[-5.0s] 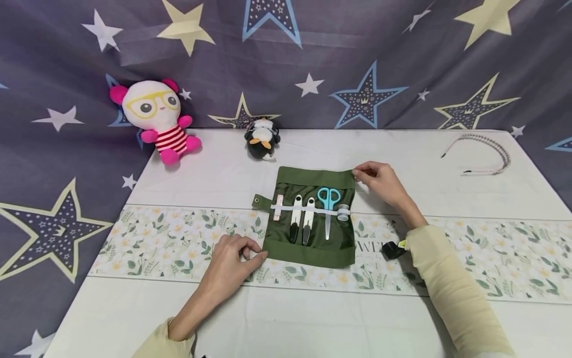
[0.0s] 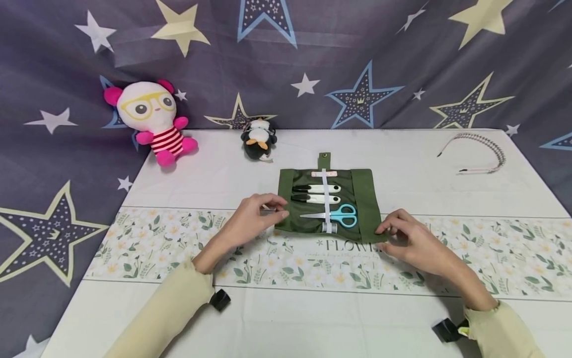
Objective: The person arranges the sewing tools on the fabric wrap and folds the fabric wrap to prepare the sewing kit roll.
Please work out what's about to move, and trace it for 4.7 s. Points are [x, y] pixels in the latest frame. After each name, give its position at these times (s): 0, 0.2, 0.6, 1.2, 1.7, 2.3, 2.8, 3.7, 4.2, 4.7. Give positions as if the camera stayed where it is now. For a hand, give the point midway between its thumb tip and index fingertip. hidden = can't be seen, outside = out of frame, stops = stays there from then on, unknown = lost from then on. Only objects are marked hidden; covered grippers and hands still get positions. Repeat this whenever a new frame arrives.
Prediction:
left hand: [282, 209] [279, 224] [275, 232] [272, 228] [271, 217] [272, 205] [274, 198] [279, 211] stops
right hand: [370, 241] [370, 241] [369, 240] [371, 233] [372, 222] [368, 207] [367, 203] [367, 203] [362, 217] [364, 216]

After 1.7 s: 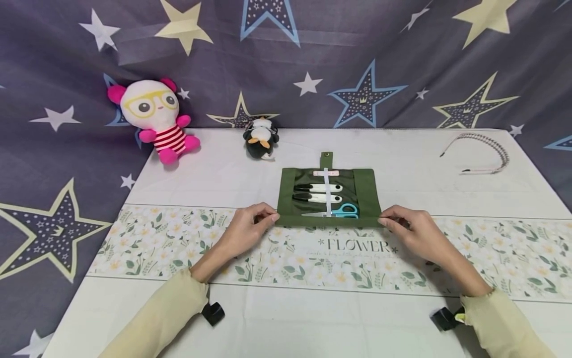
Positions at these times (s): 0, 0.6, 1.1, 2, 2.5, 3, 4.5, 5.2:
left hand: [273, 216] [274, 204] [275, 197] [280, 210] [280, 212] [279, 209] [280, 189] [281, 182]
right hand: [373, 221] [370, 207] [368, 203] [369, 203] [364, 216] [365, 216] [363, 187] [362, 184]

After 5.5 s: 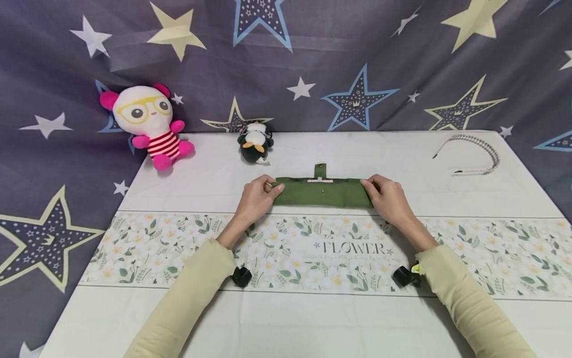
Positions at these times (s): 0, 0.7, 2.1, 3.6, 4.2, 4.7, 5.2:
right hand: [357, 184] [357, 185] [332, 166] [315, 163] [315, 166] [315, 171] [315, 177]

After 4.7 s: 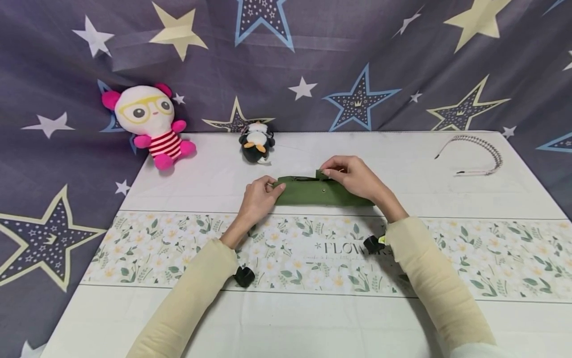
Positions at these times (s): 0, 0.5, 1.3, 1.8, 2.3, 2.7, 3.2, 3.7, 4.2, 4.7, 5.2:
right hand: [316, 171] [316, 177] [317, 186] [317, 186] [319, 193] [317, 198] [317, 204] [316, 204] [315, 203] [322, 195] [369, 189]

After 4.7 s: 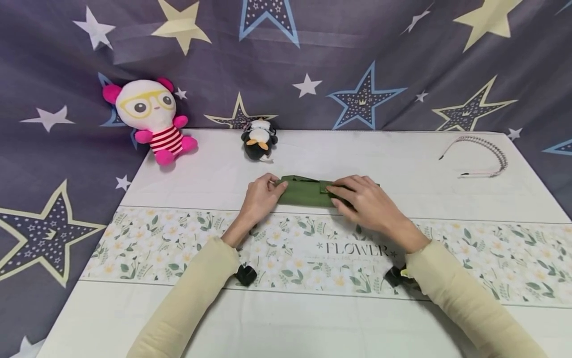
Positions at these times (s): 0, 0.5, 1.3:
right hand: [325, 194] [372, 189] [370, 191]

